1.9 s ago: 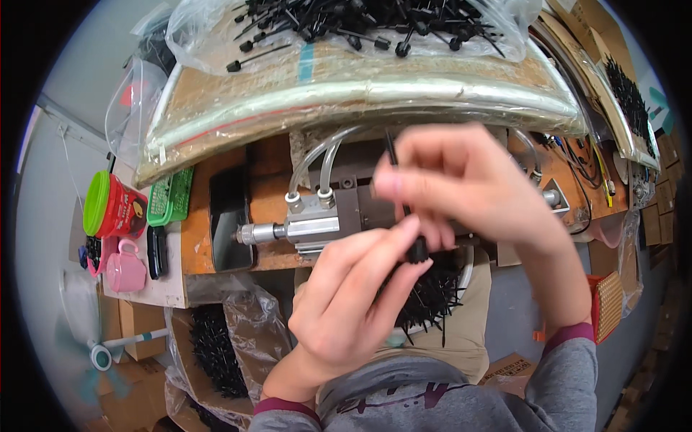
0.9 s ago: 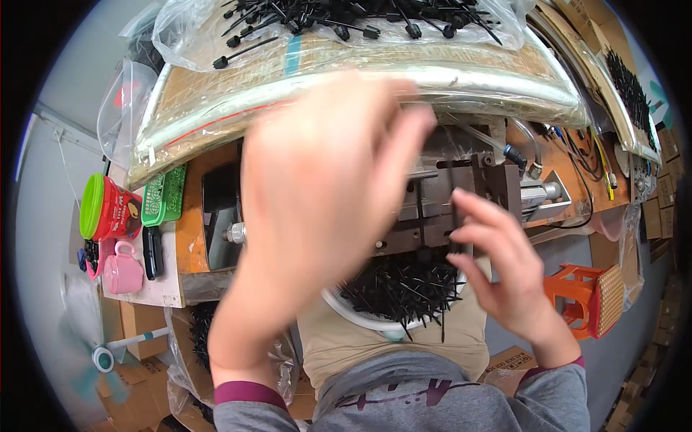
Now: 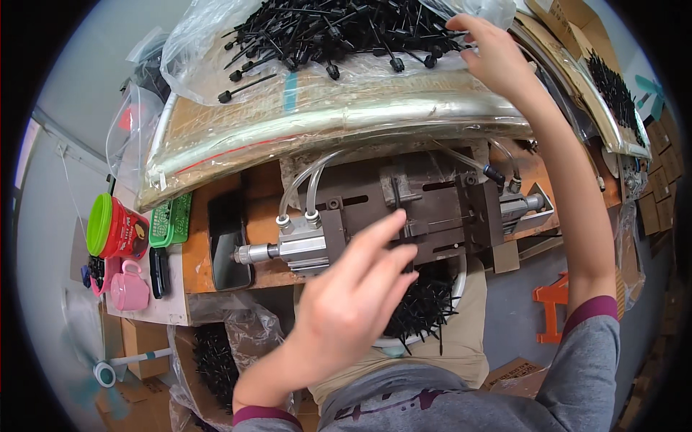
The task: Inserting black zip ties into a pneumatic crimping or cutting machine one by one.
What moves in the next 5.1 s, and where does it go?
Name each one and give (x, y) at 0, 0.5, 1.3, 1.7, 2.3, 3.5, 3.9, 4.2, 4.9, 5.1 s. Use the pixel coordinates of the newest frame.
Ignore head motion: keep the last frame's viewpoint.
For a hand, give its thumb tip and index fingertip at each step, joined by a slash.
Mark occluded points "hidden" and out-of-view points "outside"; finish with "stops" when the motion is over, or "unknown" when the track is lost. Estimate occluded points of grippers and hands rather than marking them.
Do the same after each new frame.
black zip tie: hidden (409, 74) (388, 219) (400, 220) hidden hidden hidden hidden hidden hidden
black zip tie: hidden hidden hidden (383, 84) (390, 206) hidden hidden hidden hidden hidden
bunch of black zip ties: hidden hidden hidden hidden hidden (462, 133) (457, 151) (487, 172) (501, 231) (491, 248)
black zip tie: hidden hidden hidden hidden hidden hidden (395, 104) (366, 122) (403, 220) (403, 219)
left hand: (406, 282)/(409, 254) (411, 281)/(409, 264) (389, 259)/(385, 225) (412, 283)/(411, 265) (410, 258)/(412, 226) (415, 226)/(398, 179) (429, 153)/(420, 113) (406, 181)/(396, 137) (412, 282)/(411, 264) (415, 288)/(413, 261)
right hand: (461, 45)/(451, 24) (408, 81)/(410, 68) (424, 186)/(405, 162) (407, 80)/(388, 74) (419, 259)/(412, 240) (433, 121)/(427, 100) (427, 153)/(416, 127) (456, 166)/(460, 149) (500, 230)/(511, 218) (490, 249)/(493, 238)

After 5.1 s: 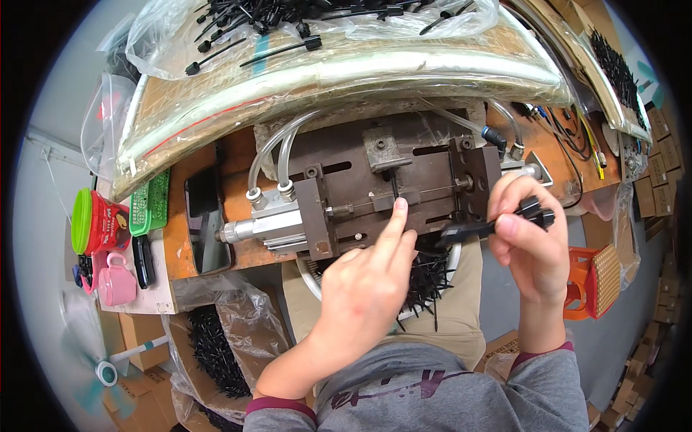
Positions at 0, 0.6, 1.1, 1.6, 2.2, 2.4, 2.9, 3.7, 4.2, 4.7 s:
bunch of black zip ties: (500, 224) (500, 202) (476, 226) (481, 230) (496, 224) (416, 227) (398, 195) (396, 190) (430, 224) (416, 270)
black zip tie: hidden (397, 216) (398, 193) (400, 201) hidden hidden hidden hidden hidden hidden
black zip tie: (283, 50) (283, 50) (283, 50) (283, 50) (283, 50) (287, 45) (347, 78) (373, 216) (395, 191) (398, 216)
left hand: (410, 265)/(408, 234) (414, 285)/(407, 264) (418, 264)/(415, 241) (410, 271)/(408, 251) (401, 190)/(384, 159) (319, 51)/(288, 40) (355, 89)/(337, 69) (385, 288)/(382, 258) (403, 258)/(404, 236) (420, 285)/(429, 271)
right hand: (498, 225)/(502, 212) (502, 207)/(504, 185) (473, 242)/(468, 215) (463, 245)/(478, 213) (473, 262)/(491, 237) (429, 271)/(429, 255) (415, 264)/(406, 245) (417, 256)/(414, 243) (433, 282)/(442, 257) (436, 294)/(446, 266)

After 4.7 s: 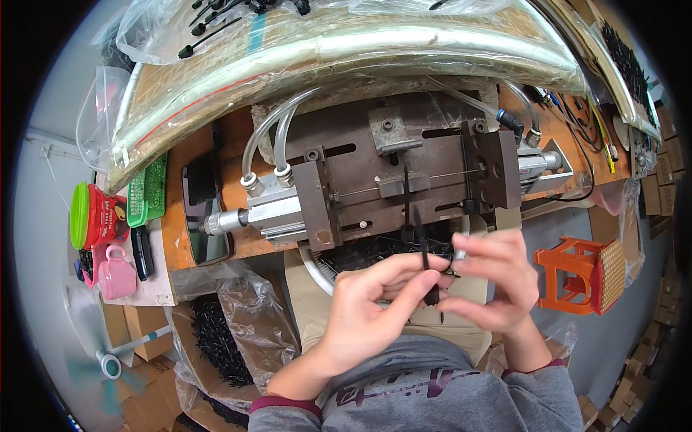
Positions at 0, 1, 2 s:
bunch of black zip ties: (425, 261) (373, 284) (392, 307)
black zip tie: (407, 203) (429, 227) (400, 271)
left hand: (430, 278)/(439, 263) (373, 302)/(396, 305) (393, 307)/(413, 315)
right hand: (445, 287)/(458, 258) (439, 263)/(435, 240) (393, 262)/(383, 270)

